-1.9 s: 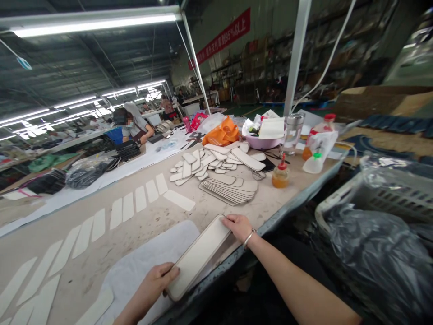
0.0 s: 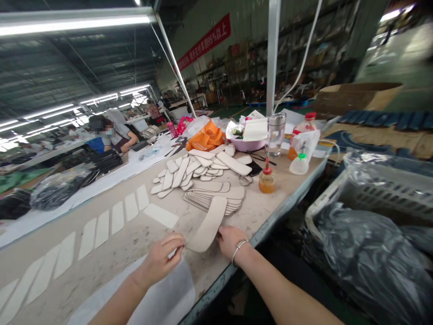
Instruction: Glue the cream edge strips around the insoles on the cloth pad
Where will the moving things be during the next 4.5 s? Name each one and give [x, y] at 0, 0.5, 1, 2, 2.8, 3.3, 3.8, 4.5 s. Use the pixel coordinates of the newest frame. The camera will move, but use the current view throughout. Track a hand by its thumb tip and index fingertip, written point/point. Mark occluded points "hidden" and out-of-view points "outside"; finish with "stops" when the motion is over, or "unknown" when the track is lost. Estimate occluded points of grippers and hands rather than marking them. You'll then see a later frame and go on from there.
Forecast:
grey-beige insole board: [210, 226] [176, 279] [177, 283] stops
cream strip: [161, 216] [161, 216] [160, 213] [173, 270] [178, 277] [177, 279] [172, 283] [169, 285]
left hand: [180, 247]/[186, 244] [157, 246]/[160, 245] [174, 225]/[174, 228] [127, 311]/[127, 311] [141, 318]/outside [140, 324]/outside outside outside
right hand: [220, 237]/[219, 237] [204, 250]/[202, 235] [202, 245]/[201, 239] [206, 238]/[206, 235] [207, 247]/[209, 239] stops

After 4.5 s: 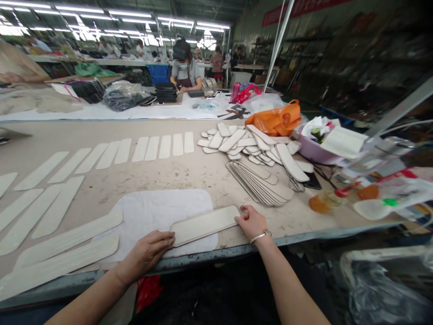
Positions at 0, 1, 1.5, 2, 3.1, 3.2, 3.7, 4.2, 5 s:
grey-beige insole board: [206, 226] [206, 226] [206, 226] [206, 226] [206, 226] [206, 226] [206, 226] [202, 227] [214, 220]
cream strip: [206, 224] [204, 225] [203, 225] [202, 226] [202, 226] [202, 226] [202, 226] [205, 229] [234, 229]
left hand: [167, 248]/[176, 241] [168, 248]/[177, 243] [167, 248]/[176, 243] [167, 248]/[176, 244] [204, 252]/[206, 221] [183, 241]/[188, 217] [175, 227]/[178, 226] [175, 225]/[177, 226] [187, 222]/[187, 217]
right hand: [238, 217]/[240, 209] [238, 217]/[239, 209] [238, 217]/[242, 205] [201, 252]/[201, 222] [222, 230]/[228, 210] [222, 229]/[227, 209] [222, 230]/[227, 209] [222, 230]/[227, 209] [249, 210]/[246, 219]

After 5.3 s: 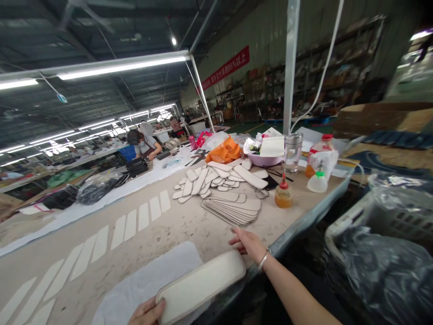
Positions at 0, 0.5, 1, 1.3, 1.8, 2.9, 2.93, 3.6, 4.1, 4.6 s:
grey-beige insole board: [192, 225] [188, 176] hidden hidden hidden hidden hidden hidden hidden hidden
cream strip: [192, 224] [189, 175] hidden hidden hidden hidden hidden hidden hidden hidden
grey-beige insole board: [229, 197] [229, 197] [229, 197] [232, 195] [220, 240] [182, 289] stops
cream strip: hidden hidden hidden hidden hidden outside outside outside [143, 243] [172, 267]
right hand: [236, 228]/[230, 236] [231, 234]/[232, 236] [227, 251]/[229, 251] [228, 251]/[229, 251] [235, 240]/[235, 242] [214, 265]/[216, 260] [214, 264]/[216, 259] [213, 259]/[211, 255] [206, 253]/[203, 256] [212, 246]/[213, 250]

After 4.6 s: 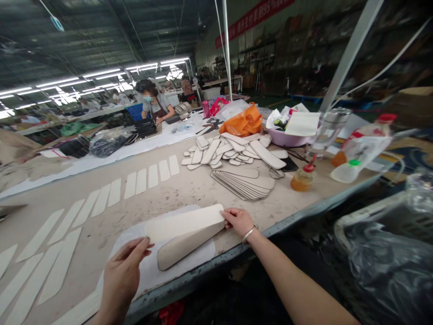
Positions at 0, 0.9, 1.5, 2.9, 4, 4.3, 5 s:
cream strip: [185, 224] [192, 236] [194, 238] [194, 240] stops
left hand: [151, 240]/[147, 241] [162, 259]/[160, 267] [159, 261]/[160, 270] [160, 279]/[166, 272] stops
right hand: [221, 212]/[221, 216] [219, 220]/[221, 210] [219, 220]/[221, 212] [219, 221]/[222, 213] [221, 221]/[220, 214] [220, 222]/[220, 217] [190, 261]/[192, 233]

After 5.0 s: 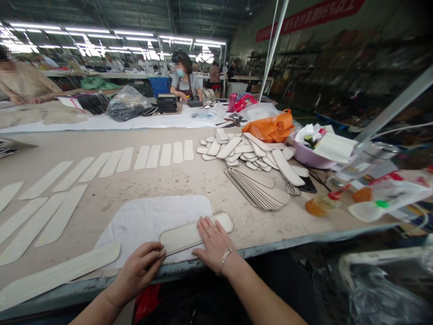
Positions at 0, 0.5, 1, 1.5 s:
left hand: [161, 260]/[165, 257] [151, 250]/[156, 241] [199, 247]/[208, 229] [171, 250]/[178, 228]
right hand: [194, 251]/[199, 223] [215, 235]/[222, 214] [215, 235]/[221, 215] [218, 233]/[224, 214]

